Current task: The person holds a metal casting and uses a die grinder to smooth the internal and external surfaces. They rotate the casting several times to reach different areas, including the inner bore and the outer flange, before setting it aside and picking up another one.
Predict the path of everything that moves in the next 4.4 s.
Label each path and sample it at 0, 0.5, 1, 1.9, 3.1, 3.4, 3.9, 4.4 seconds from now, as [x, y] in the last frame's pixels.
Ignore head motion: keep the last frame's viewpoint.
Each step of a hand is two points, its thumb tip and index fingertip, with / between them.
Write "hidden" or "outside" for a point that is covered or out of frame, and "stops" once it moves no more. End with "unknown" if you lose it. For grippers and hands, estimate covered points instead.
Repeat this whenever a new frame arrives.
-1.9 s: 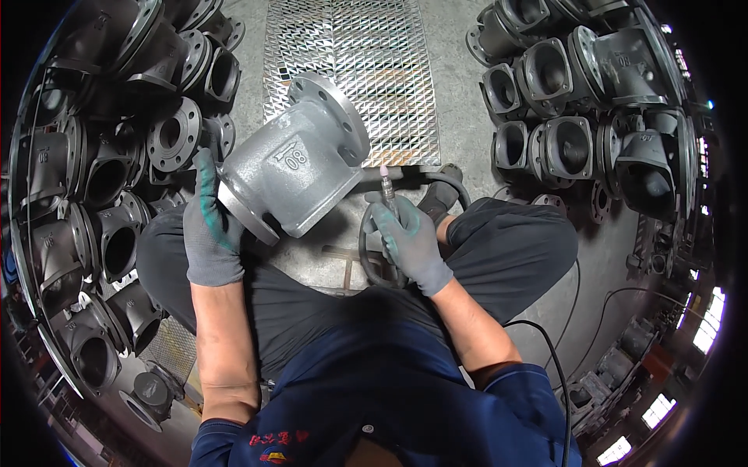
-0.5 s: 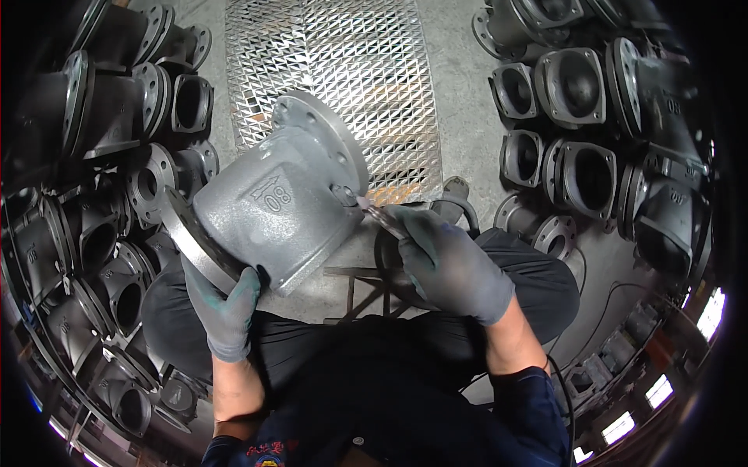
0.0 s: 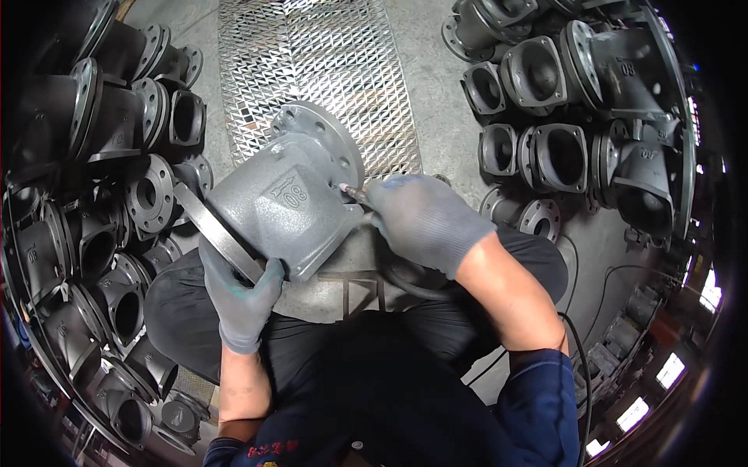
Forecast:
grey flanged metal valve casting: [278, 198] [284, 207] [288, 211] [293, 211] stops
pneumatic die grinder with hose: [365, 200] [347, 200] [345, 198] [351, 199] stops
left hand: [269, 264]/[224, 221] [286, 278]/[227, 240] [296, 283]/[231, 246] [309, 286]/[236, 248] stops
right hand: [379, 209]/[379, 199] [364, 210]/[366, 211] [356, 208]/[363, 213] [367, 209]/[372, 212] [369, 214]/[372, 216] [369, 215]/[371, 216] [375, 213]/[375, 216] [367, 212]/[372, 214]

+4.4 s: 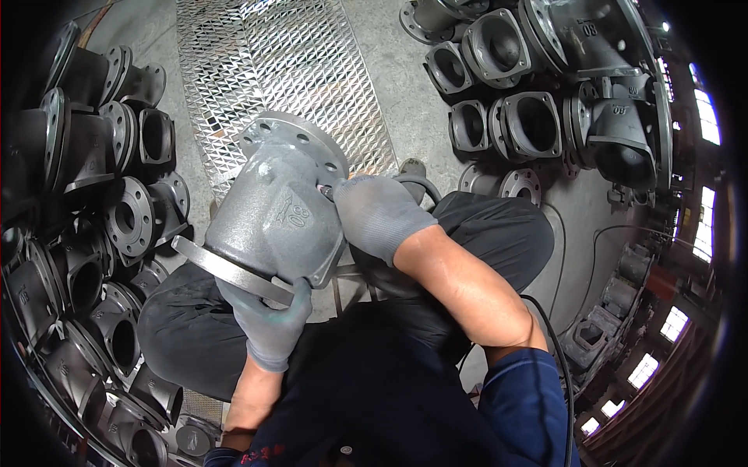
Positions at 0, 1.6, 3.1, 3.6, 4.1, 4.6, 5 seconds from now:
grey flanged metal valve casting: [273, 210] [251, 212] [226, 200] [255, 152] [261, 150] stops
pneumatic die grinder with hose: [331, 194] [384, 176] [238, 187] [203, 183] [355, 105] [374, 138] [362, 192]
left hand: [297, 284]/[219, 259] [251, 279]/[213, 256] [215, 245]/[221, 224] [219, 200]/[243, 169] [234, 213]/[262, 195] [241, 217]/[276, 209] [253, 242]/[217, 230]
right hand: [345, 203]/[350, 205] [395, 188]/[401, 189] [216, 235]/[233, 198] [219, 210]/[224, 165] [329, 120]/[329, 109] [359, 154]/[364, 144] [338, 195]/[332, 196]

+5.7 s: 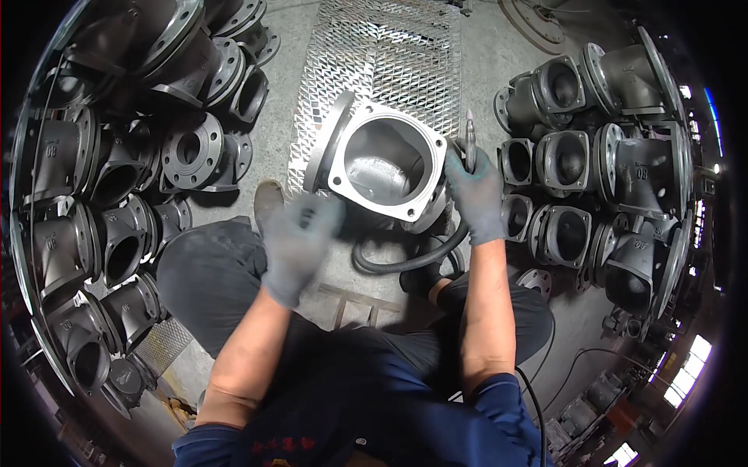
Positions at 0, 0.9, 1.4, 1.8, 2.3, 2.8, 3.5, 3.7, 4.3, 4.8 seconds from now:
grey flanged metal valve casting: [381, 163] [377, 198] [375, 193] stops
pneumatic die grinder with hose: [470, 146] [462, 148] [460, 238] [372, 282] [341, 251] stops
left hand: [332, 211]/[325, 203] [300, 195]/[327, 193] [306, 195]/[328, 188] [306, 197]/[314, 185] [321, 221]/[320, 204] [333, 231]/[319, 198] [331, 230]/[318, 195] [337, 233]/[320, 196] stops
right hand: [444, 153]/[450, 151] [439, 153]/[453, 147] [463, 262]/[454, 241] [381, 302]/[375, 279] [338, 250]/[329, 258] [337, 249]/[329, 263] [336, 246]/[330, 260] [338, 245]/[332, 261] [336, 253]/[334, 256] [338, 254]/[337, 254]

